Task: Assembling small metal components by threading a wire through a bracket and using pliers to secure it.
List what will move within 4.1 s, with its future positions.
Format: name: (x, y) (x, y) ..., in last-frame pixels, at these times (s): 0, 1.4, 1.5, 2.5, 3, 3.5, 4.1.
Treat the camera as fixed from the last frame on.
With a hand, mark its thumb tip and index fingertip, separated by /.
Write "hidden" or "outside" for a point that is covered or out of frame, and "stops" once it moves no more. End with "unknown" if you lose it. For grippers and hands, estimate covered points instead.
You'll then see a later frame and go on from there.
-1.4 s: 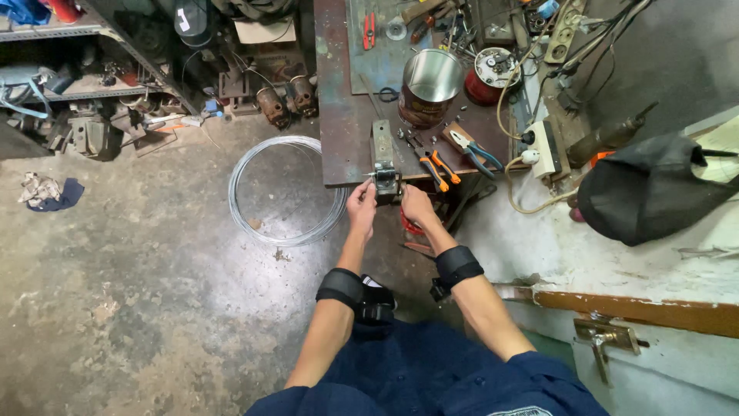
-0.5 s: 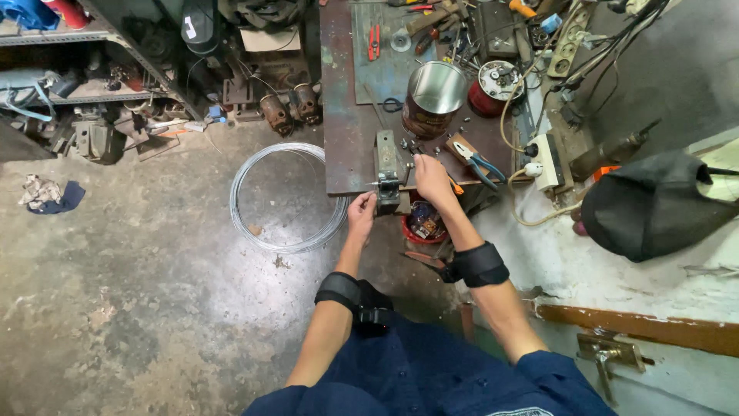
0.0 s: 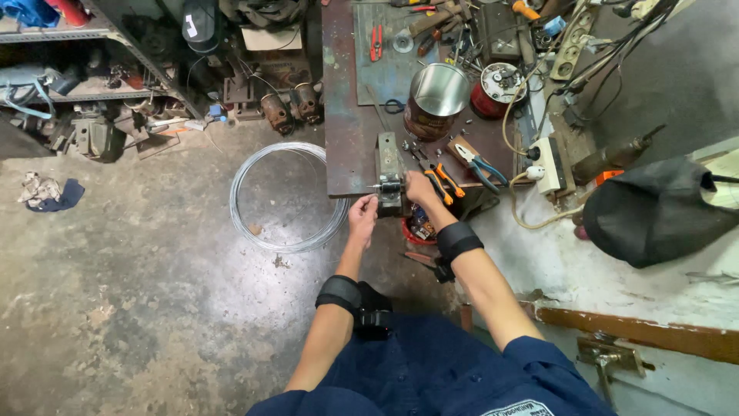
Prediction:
metal crank handle of the winding jig: (404, 181) (410, 201) (411, 200) (408, 201) (413, 183) (407, 168) (403, 176)
right hand: (403, 174)/(404, 180) (414, 208)/(419, 218) (416, 205)/(420, 215) (411, 206)/(416, 216) (421, 169)/(426, 181) (412, 144)/(415, 156) (405, 156)/(410, 170)

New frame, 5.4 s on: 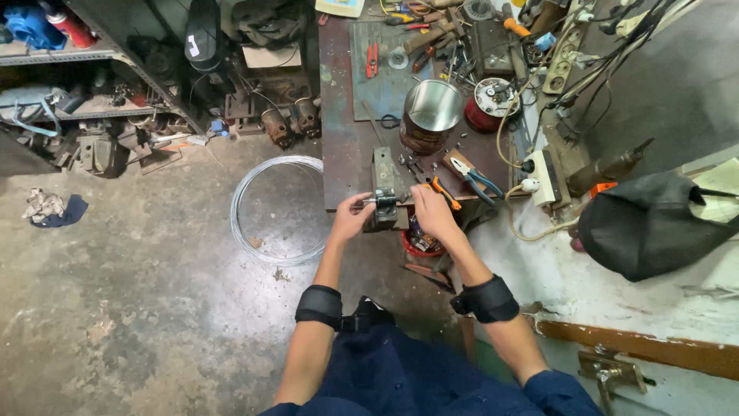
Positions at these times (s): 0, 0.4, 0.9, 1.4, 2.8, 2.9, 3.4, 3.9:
orange-handled cutting pliers: (433, 185) (433, 185) (433, 185) (433, 185) (421, 177) (422, 176) (429, 176) (417, 194)
length of thin metal wire: (364, 201) (366, 200) (362, 201) (334, 203) (340, 194) (338, 195) (342, 198) (341, 203)
metal crank handle of the winding jig: (406, 199) (403, 211) (398, 179) (410, 214) hidden hidden hidden hidden
left hand: (374, 205)/(372, 194) (376, 201)/(375, 197) (372, 200)/(371, 199) (334, 201)/(330, 195) (389, 165)/(387, 159) (389, 163)/(388, 157) (388, 164)/(386, 158) (387, 165)/(382, 150)
right hand: (413, 189)/(411, 192) (407, 217)/(407, 230) (399, 167)/(398, 175) (415, 220)/(419, 223) (429, 196)/(433, 187) (429, 193)/(435, 187) (432, 189)/(435, 194) (430, 206)/(426, 201)

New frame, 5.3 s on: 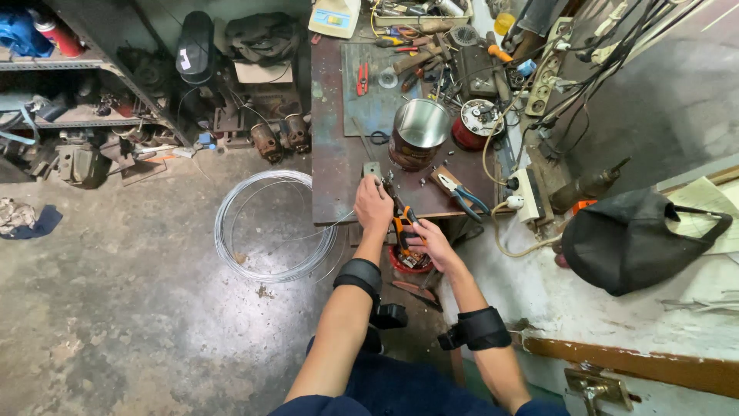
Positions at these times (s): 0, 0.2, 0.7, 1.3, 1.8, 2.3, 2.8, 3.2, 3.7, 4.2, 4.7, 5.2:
orange-handled cutting pliers: (401, 214) (401, 214) (404, 216) (407, 215) (412, 211) (423, 212) (416, 212) hidden hidden hidden hidden (407, 206)
length of thin metal wire: (335, 224) (336, 224) (339, 222) (340, 224) (334, 218) (324, 198) (327, 193) (327, 192) (320, 191) (334, 168) (334, 170) (313, 176)
left hand: (381, 186)/(376, 183) (382, 187)/(377, 183) (383, 185)/(378, 183) (386, 187)/(383, 178) (386, 189)/(380, 178) (382, 192)/(379, 180) (383, 192)/(378, 181) (388, 188)/(379, 182) (384, 192)/(375, 181) (391, 208)/(385, 191) (356, 201)/(353, 188) (339, 180)/(340, 176)
right hand: (415, 223)/(408, 223) (418, 223)/(409, 223) (400, 236)/(400, 220) (408, 232)/(411, 216) (420, 232)/(425, 212) (426, 228)/(438, 213) (415, 231)/(434, 210) (387, 188)/(389, 175) (349, 200)/(351, 193) (358, 189)/(358, 185) (355, 187)/(357, 185) (354, 179)/(354, 174)

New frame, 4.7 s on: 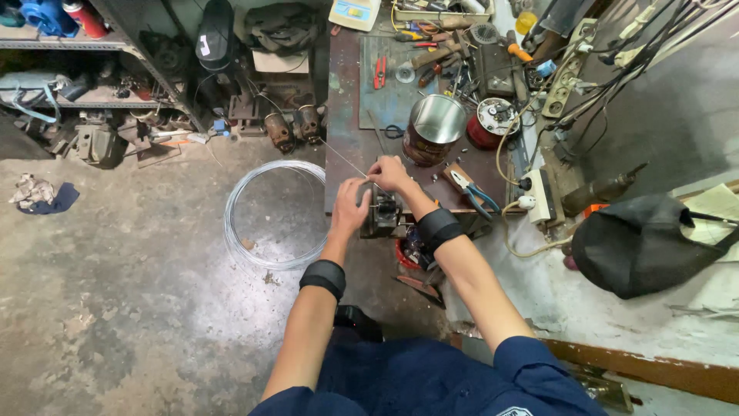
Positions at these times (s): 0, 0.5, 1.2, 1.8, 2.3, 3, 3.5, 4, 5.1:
length of thin metal wire: (348, 161) (327, 165) (302, 149) (299, 146) (300, 148) (296, 152) (318, 160) (331, 143) (346, 134)
left hand: (369, 193)/(366, 180) (353, 171)/(354, 167) (348, 153)/(348, 148) (348, 153)/(346, 147) (345, 153)/(343, 147) (345, 155)/(343, 148) (352, 162)/(350, 157) (366, 172)/(363, 154) (398, 198)/(382, 168)
right hand: (368, 179)/(370, 177) (368, 171)/(368, 166) (378, 161)/(374, 155) (376, 162)/(373, 157) (374, 162)/(372, 157) (374, 162)/(373, 157) (394, 165)/(394, 161) (416, 214)/(432, 190) (408, 214)/(415, 180)

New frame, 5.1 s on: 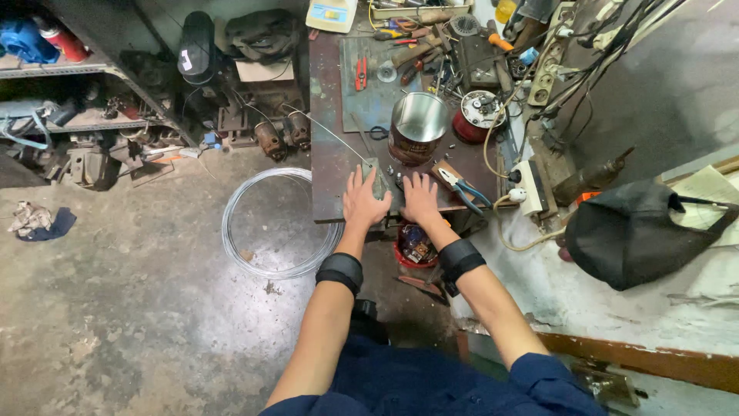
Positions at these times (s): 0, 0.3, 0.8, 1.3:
right hand: (402, 210)/(407, 176) (399, 180)/(394, 176) stops

